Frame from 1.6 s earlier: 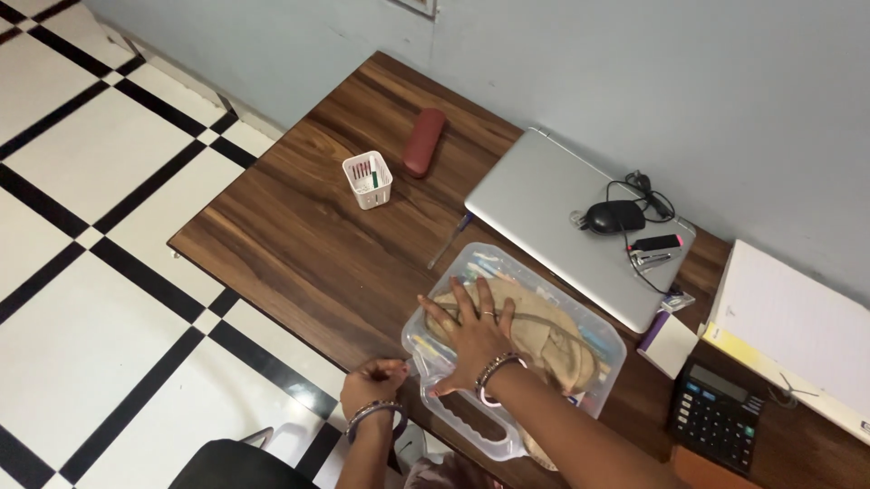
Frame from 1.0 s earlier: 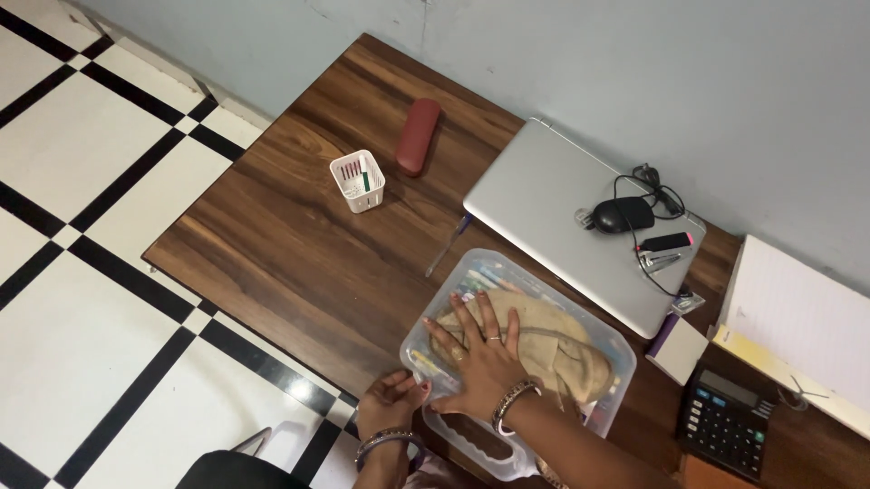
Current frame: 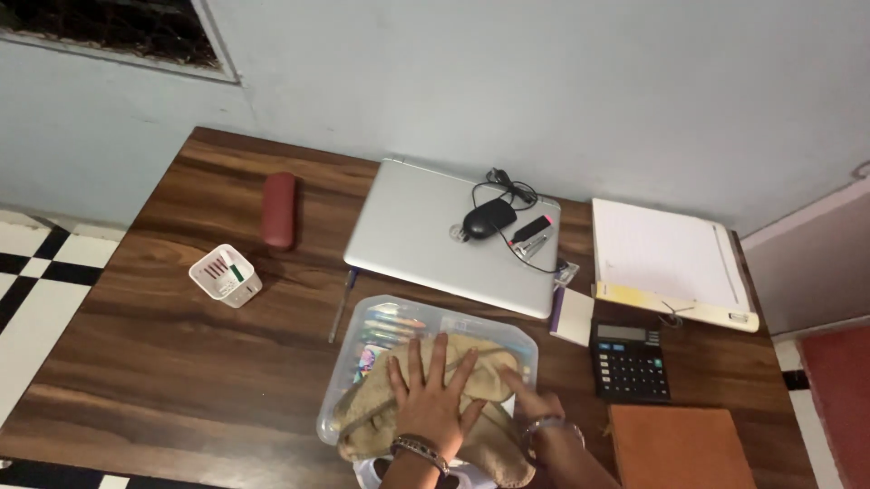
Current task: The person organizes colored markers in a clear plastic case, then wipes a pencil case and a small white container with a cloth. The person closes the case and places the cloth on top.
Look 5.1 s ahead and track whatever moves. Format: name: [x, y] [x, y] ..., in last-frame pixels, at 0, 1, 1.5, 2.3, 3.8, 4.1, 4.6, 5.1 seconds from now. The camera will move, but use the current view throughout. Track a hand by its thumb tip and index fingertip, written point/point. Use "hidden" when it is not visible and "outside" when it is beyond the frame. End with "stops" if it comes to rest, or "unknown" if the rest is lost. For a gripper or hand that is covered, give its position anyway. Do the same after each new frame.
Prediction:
clear plastic marker case: [430, 384] [389, 396] [397, 366] [274, 418] [258, 352] [118, 329] [155, 179] [177, 131]
beige cloth: [435, 401] [416, 414] [392, 395] [149, 455] hidden outside [12, 193] [66, 130]
dark red oblong case: [280, 209] [280, 209] [280, 209] [280, 209] [280, 209] [280, 209] [280, 209] [300, 220]
left hand: [485, 406]/[475, 349] [458, 406]/[430, 346] [438, 451]/[334, 316] [136, 472]/[93, 377] [100, 399]/[32, 401] outside [80, 223]/[52, 155] [156, 155]/[155, 92]
right hand: [507, 372]/[521, 400] [467, 373]/[471, 377] [416, 351]/[418, 280] [405, 370]/[379, 385] [378, 259]/[339, 275] [235, 222]/[179, 259] [211, 154]/[167, 175] [259, 237]/[258, 218]

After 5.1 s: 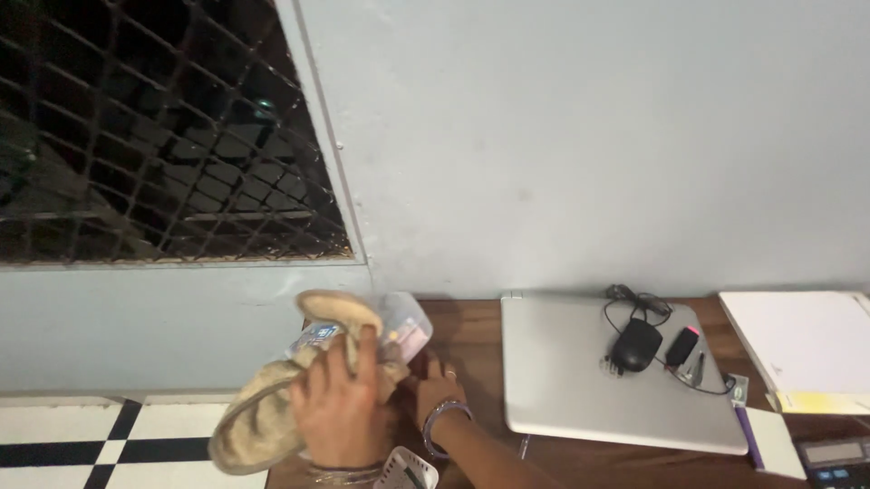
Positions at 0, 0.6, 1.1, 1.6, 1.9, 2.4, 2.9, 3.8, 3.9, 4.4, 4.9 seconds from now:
clear plastic marker case: [367, 346] [381, 354] [393, 354] [396, 356] [361, 359] [361, 360] [368, 372] [369, 360] stops
beige cloth: [292, 391] [389, 339] [420, 335] [435, 338] [420, 359] [326, 327] [322, 344] [339, 357] [364, 361] [426, 337] [663, 384]
dark red oblong case: [467, 387] [505, 403] [505, 396] [505, 396] [505, 396] [505, 396] [505, 396] [502, 375] [497, 377] [506, 356] [635, 343]
left hand: [364, 386]/[362, 327] [454, 327]/[444, 275] [484, 330]/[483, 291] [492, 345]/[492, 312] [480, 355]/[464, 329] [357, 339]/[321, 299] [344, 362]/[297, 323] [385, 376]/[350, 338] [398, 392]/[377, 343] [437, 355]/[411, 326] [698, 423]/[629, 341]
right hand: [416, 407]/[407, 383] [419, 411]/[437, 371] [410, 483]/[416, 452] outside/[441, 469] [461, 483]/[460, 466] [466, 459]/[465, 427] [418, 437]/[441, 360] [477, 409]/[493, 367] [474, 421]/[488, 366] [503, 345]/[524, 329] [662, 391]/[632, 357]

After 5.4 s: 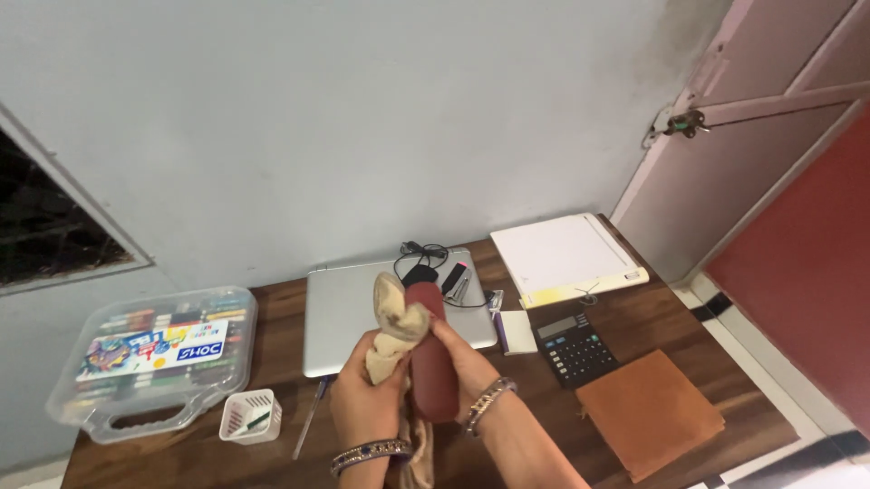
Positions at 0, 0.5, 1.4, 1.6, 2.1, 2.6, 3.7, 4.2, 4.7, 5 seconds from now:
beige cloth: [397, 333] [412, 308] [383, 368] [408, 376] [403, 365] [425, 331] [403, 400] [390, 289] [391, 275] [419, 319]
dark red oblong case: [431, 353] [441, 315] [449, 343] [416, 320] [424, 364] hidden [429, 332] [421, 309] [406, 345] [425, 285]
left hand: [408, 353]/[388, 332] [456, 357]/[421, 292] [346, 332]/[353, 317] [407, 350]/[407, 325] [393, 337]/[403, 328] [445, 365]/[429, 317] [398, 348]/[405, 321] [397, 319]/[392, 284] [389, 305]/[395, 276] [426, 374]/[427, 331]
right hand: [432, 316]/[406, 328] [464, 316]/[425, 308] [471, 303]/[447, 310] [433, 315]/[445, 298] [427, 324]/[431, 314] [476, 312]/[438, 311] [445, 288]/[449, 287] [425, 298]/[442, 282] [416, 319]/[416, 294] [459, 303]/[432, 306]

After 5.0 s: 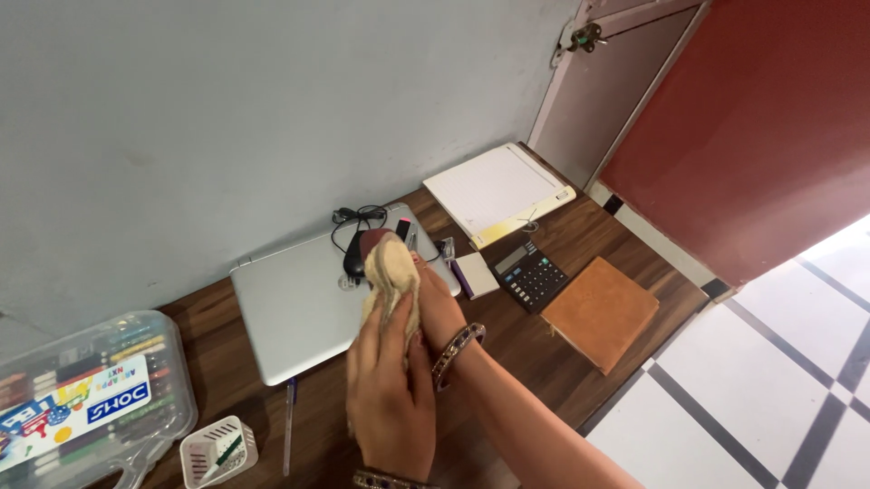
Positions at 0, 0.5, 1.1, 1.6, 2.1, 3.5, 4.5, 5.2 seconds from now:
beige cloth: [391, 283] [327, 320] [401, 393] [397, 420] [407, 388] [359, 307] [288, 323] [334, 416]
dark red oblong case: [377, 247] [385, 320] [398, 266] [361, 325] [330, 324] [324, 356] [344, 332] [255, 382]
left hand: [416, 338]/[403, 293] [296, 266]/[313, 259] [395, 341]/[376, 300] [367, 320]/[359, 308] [291, 315]/[313, 291] [341, 333]/[311, 309] [394, 350]/[309, 282] [283, 391]/[232, 344]
right hand: [417, 258]/[386, 268] [394, 272]/[369, 285] [422, 218]/[410, 227] [379, 273]/[366, 264] [384, 312]/[367, 322] [379, 285]/[351, 292] [397, 273]/[338, 280] [347, 322]/[289, 358]

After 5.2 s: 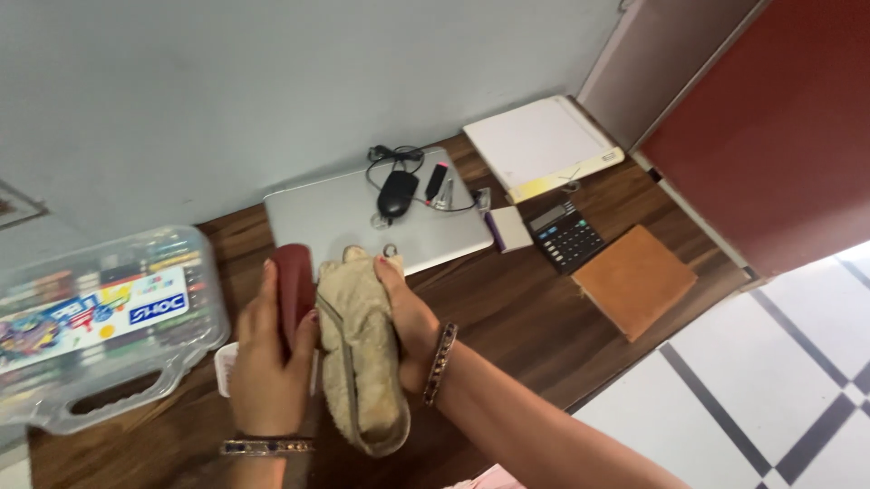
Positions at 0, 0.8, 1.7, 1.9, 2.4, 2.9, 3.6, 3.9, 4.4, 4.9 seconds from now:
beige cloth: [360, 346] [338, 373] [385, 350] [391, 348] [428, 335] [393, 342] [194, 397] [259, 288] [355, 264] [464, 281]
dark red oblong case: [294, 296] [134, 451] [145, 462] stops
small white slotted container: [231, 369] [231, 369] [259, 361] [320, 344] [321, 341] [328, 339] [326, 345] [364, 318] [451, 258] [516, 272]
left hand: [312, 316]/[264, 263] [178, 456]/[107, 451] [260, 372]/[274, 350] [300, 347]/[316, 331] [381, 328]/[379, 312] [385, 331]/[381, 293] [166, 383]/[142, 362] [301, 337]/[275, 288] [352, 311]/[349, 233] [453, 251]/[420, 227]
right hand: [380, 256]/[318, 285] [323, 307]/[297, 328] [369, 295]/[355, 329] [379, 294]/[366, 324] [415, 288]/[423, 299] [400, 277]/[368, 301] [318, 359]/[328, 350] [329, 263]/[311, 268] [461, 194]/[437, 208] [516, 190]/[500, 207]

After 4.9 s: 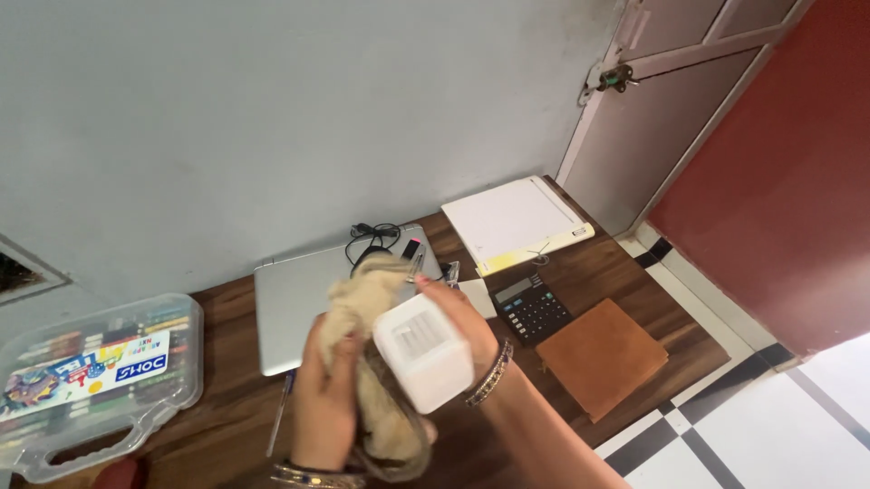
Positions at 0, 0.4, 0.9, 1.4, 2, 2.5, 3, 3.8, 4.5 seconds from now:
beige cloth: [370, 360] [371, 436] [387, 415] [357, 377] [279, 415] [163, 484] [242, 474] outside outside
dark red oblong case: [117, 475] [117, 475] [117, 475] [117, 475] [117, 475] [117, 475] [117, 475] [117, 475] outside
small white slotted container: [423, 353] [391, 360] [364, 319] [355, 318] [370, 290] [370, 364] [372, 388] [272, 432] [285, 428]
left hand: [355, 333]/[339, 309] [382, 375]/[372, 350] [381, 353]/[366, 328] [417, 376]/[392, 345] [245, 382]/[266, 360] outside/[163, 476] outside/[227, 472] outside outside
right hand: [425, 279]/[412, 293] [372, 294]/[373, 306] [397, 263]/[365, 279] [364, 291]/[358, 298] [366, 305]/[383, 246] [366, 370]/[363, 339] [371, 401]/[372, 364] [269, 462]/[253, 400] outside

